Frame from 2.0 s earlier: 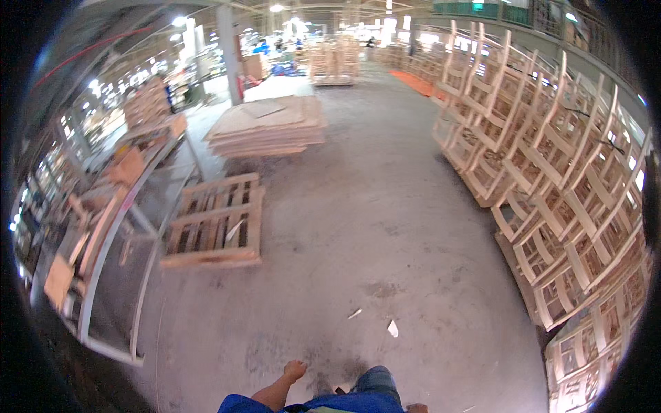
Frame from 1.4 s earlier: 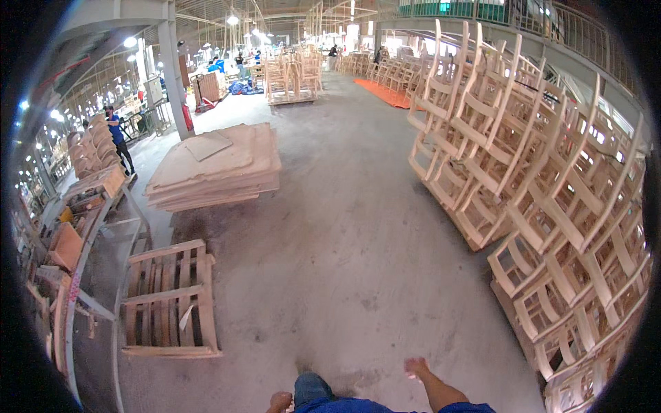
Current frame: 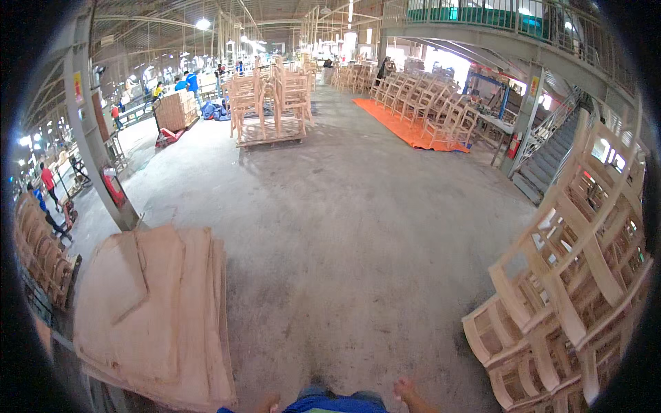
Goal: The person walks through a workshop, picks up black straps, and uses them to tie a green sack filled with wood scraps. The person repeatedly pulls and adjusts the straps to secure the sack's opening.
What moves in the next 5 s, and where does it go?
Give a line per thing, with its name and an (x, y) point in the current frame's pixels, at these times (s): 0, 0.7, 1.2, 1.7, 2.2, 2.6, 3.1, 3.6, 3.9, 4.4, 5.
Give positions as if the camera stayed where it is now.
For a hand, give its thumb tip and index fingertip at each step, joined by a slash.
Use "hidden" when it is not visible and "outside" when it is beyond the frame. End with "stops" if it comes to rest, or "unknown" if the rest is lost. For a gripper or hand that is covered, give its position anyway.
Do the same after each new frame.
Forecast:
left hand: (283, 398)/(282, 397) (316, 230)/(314, 236) (316, 150)/(315, 154) (327, 134)/(325, 138) (321, 111)/(320, 112) (324, 104)/(324, 106) (322, 97)/(321, 99) (324, 90)/(323, 91) (321, 90)/(321, 92) (317, 81)/(317, 82) (317, 82)/(316, 83)
right hand: (393, 380)/(394, 383) (381, 208)/(382, 213) (365, 182)/(365, 185) (363, 133)/(363, 134) (351, 124)/(351, 126) (349, 115)/(349, 117) (343, 98)/(343, 100) (342, 96)/(343, 97) (337, 87)/(337, 88) (333, 89)/(333, 90) (329, 80)/(329, 80)

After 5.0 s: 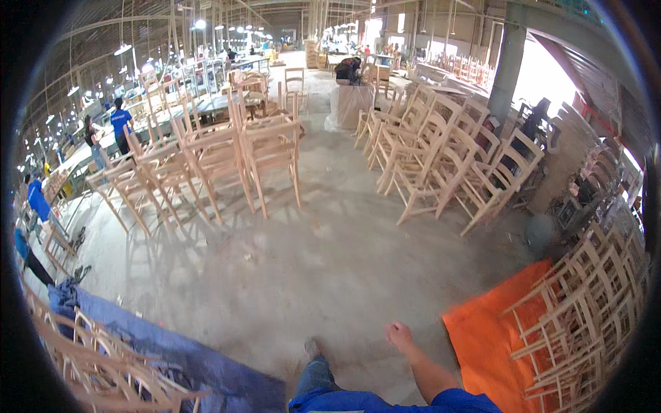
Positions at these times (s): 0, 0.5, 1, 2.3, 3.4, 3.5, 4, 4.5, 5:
small bunch of black straps: hidden hidden hidden hidden (357, 88) (356, 87) (364, 86) (368, 85) (355, 101)
left hand: (296, 411)/(293, 412) (303, 208)/(299, 213) (326, 171)/(326, 175) (325, 106)/(325, 108) (341, 86)/(340, 87) (350, 84)/(348, 87) (349, 82)/(347, 84) (364, 87)/(365, 90) (366, 100)/(362, 100)
right hand: (392, 329)/(391, 333) (386, 291)/(387, 298) (369, 154)/(367, 157) (362, 85)/(362, 86) (357, 86)/(357, 87) (356, 85)/(356, 86) (365, 84)/(364, 85) (364, 84)/(364, 86) (347, 102)/(346, 103)

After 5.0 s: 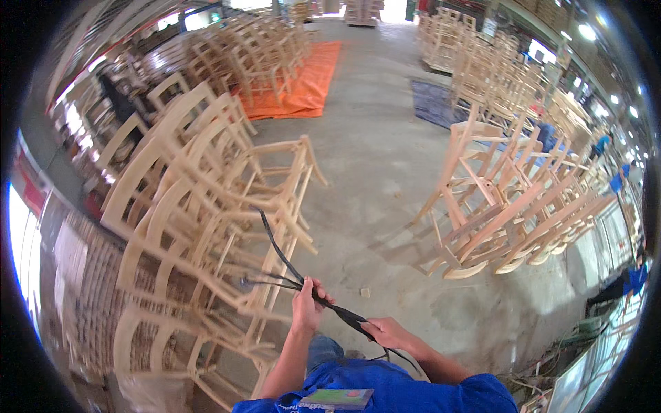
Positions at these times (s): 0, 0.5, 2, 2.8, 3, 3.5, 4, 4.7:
small bunch of black straps: (338, 310) (343, 161) (340, 223) (244, 399) (204, 379) (208, 383) (237, 396) (359, 347)
left hand: (308, 278)/(317, 285) (331, 146)/(337, 152) (317, 239)/(314, 226) outside/(250, 408) outside outside outside (349, 345)/(353, 348)
right hand: (362, 327)/(362, 331) (414, 192)/(417, 201) (345, 195)/(348, 197) (244, 389)/(253, 384) (200, 378)/(208, 378) (221, 386)/(228, 387) (254, 406)/(259, 402) (362, 351)/(362, 348)

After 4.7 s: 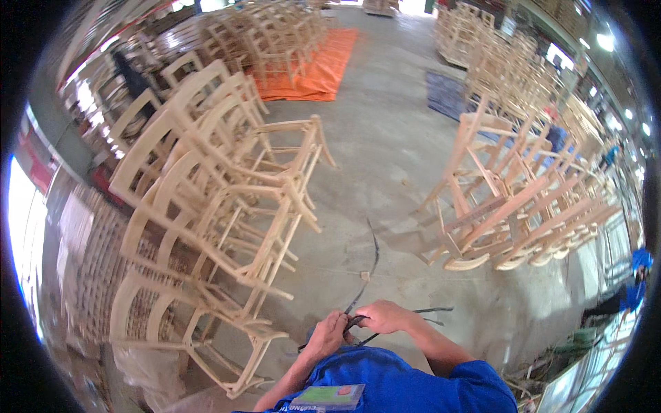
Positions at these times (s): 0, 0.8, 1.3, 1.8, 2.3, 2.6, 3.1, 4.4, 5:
small bunch of black straps: (353, 321) (392, 142) (392, 79) (408, 52) (403, 35) (394, 29) (402, 23) (400, 15) (404, 11)
left hand: (343, 318)/(347, 322) (383, 137)/(382, 142) (384, 79)/(381, 84) (396, 52)/(393, 57) (391, 35)/(388, 38) (392, 27)/(390, 30) (398, 23)/(398, 25) (400, 16)/(399, 17) (402, 9)/(403, 11)
right hand: (356, 327)/(357, 323) (411, 142)/(411, 148) (401, 76)/(403, 81) (427, 50)/(422, 49) (413, 33)/(413, 37) (397, 31)/(397, 34) (411, 23)/(410, 24) (400, 13)/(401, 13) (405, 11)/(406, 12)

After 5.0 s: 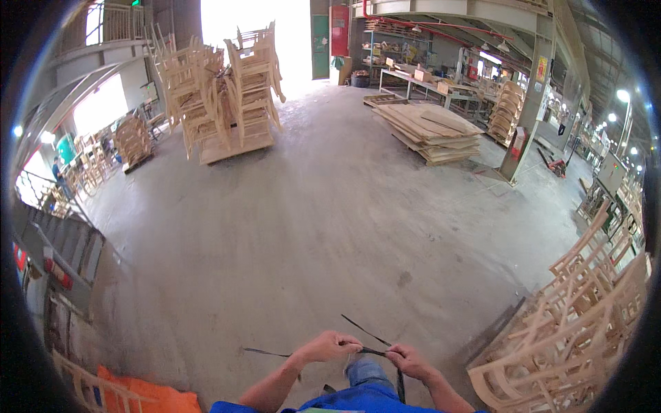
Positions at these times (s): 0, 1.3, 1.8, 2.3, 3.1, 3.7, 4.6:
small bunch of black straps: (369, 351) (346, 120) (349, 89) (358, 88) (345, 69) (349, 71) (353, 65)
left hand: (357, 349)/(358, 347) (321, 119)/(322, 121) (304, 106)/(305, 109) (319, 89)/(318, 92) (315, 91)/(315, 92) (322, 79)/(322, 80) (329, 67)/(328, 68)
right hand: (386, 354)/(385, 354) (362, 122)/(363, 124) (351, 89)/(351, 90) (361, 86)/(360, 88) (346, 68)/(347, 69) (350, 70)/(351, 71) (354, 64)/(354, 65)

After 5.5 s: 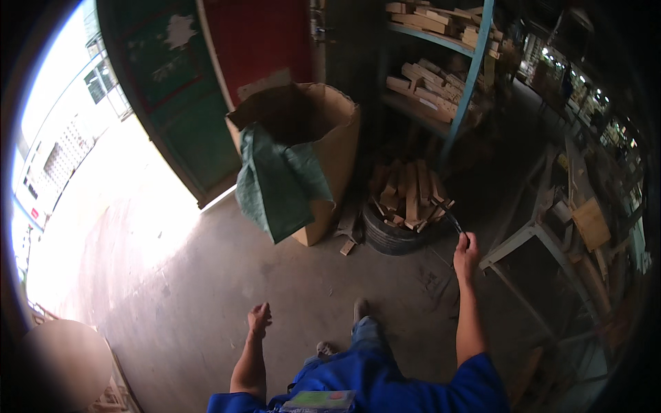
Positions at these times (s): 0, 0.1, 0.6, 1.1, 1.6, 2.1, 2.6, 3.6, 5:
small bunch of black straps: (455, 223) (446, 202) (418, 187) hidden hidden hidden hidden hidden hidden
green woven sack: (277, 183) (277, 183) (277, 183) (267, 172) (232, 137) (243, 131) (268, 131) (265, 140) (277, 125)
left hand: (269, 301)/(270, 305) (267, 266)/(265, 270) (267, 205)/(264, 223) (254, 204)/(257, 211) (195, 109)/(201, 109) (194, 77)/(201, 81) (250, 170)/(241, 137) (218, 161)/(220, 154) (235, 120)/(238, 125)
right hand: (461, 233)/(462, 234) (453, 210)/(454, 211) (421, 189)/(426, 188) (429, 170)/(441, 170) (278, 146)/(286, 141) (244, 128)/(261, 97) (317, 125)/(313, 119) (362, 101)/(357, 98) (306, 83)/(316, 82)

